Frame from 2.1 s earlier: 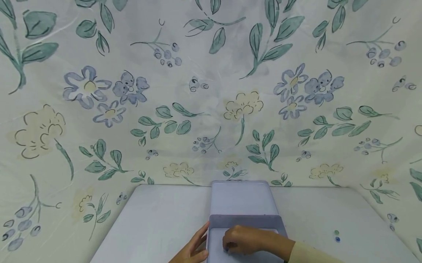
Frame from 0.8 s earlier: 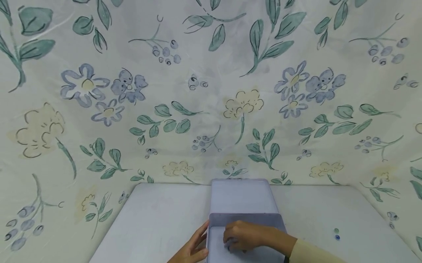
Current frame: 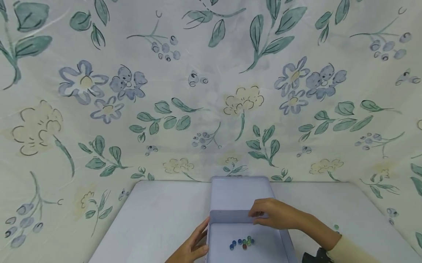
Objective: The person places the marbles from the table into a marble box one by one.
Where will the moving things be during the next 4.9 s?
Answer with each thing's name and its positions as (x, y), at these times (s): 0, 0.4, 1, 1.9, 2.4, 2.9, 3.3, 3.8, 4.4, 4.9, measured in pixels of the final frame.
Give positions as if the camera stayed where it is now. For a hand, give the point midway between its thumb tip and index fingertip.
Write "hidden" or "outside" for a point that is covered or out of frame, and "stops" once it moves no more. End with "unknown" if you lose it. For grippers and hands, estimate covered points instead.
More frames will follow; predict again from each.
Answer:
pale green glass marble: (336, 227) (336, 227) (336, 227) (336, 227) (337, 226) (336, 226) (334, 225) (332, 217) (310, 204) (286, 202)
right hand: (240, 220) (264, 213) (300, 209) (322, 216) (320, 222) (322, 223) (320, 223) (319, 215) (297, 203) (275, 202)

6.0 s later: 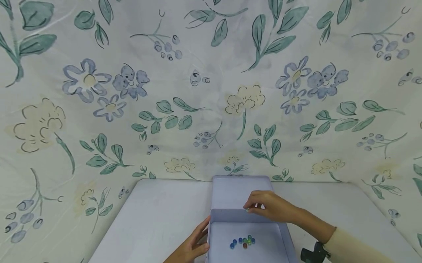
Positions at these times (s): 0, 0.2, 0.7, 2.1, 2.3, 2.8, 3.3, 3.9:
pale green glass marble: (246, 210) (240, 212) (233, 221) (230, 241) (230, 244) (232, 243) stops
right hand: (235, 210) (229, 213) (221, 221) (219, 240) (220, 242) (222, 241) (222, 243) (222, 235)

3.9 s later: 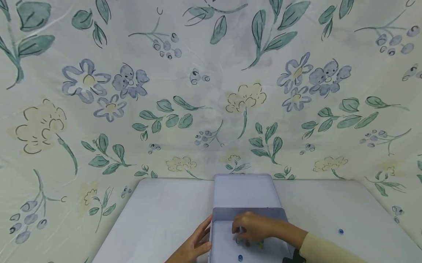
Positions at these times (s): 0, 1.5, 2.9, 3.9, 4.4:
right hand: (224, 234) (306, 207) (327, 224) (325, 228) (325, 227)

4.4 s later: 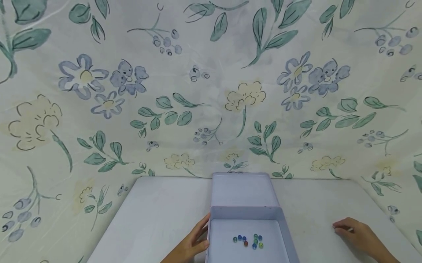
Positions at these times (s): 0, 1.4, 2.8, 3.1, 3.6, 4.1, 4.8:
blue glass marble: (335, 228) (300, 207) (250, 203) (238, 207) (225, 214) (220, 223) (223, 230)
right hand: (322, 226) (287, 207) (238, 203) (226, 207) (213, 214) (208, 223) (213, 229)

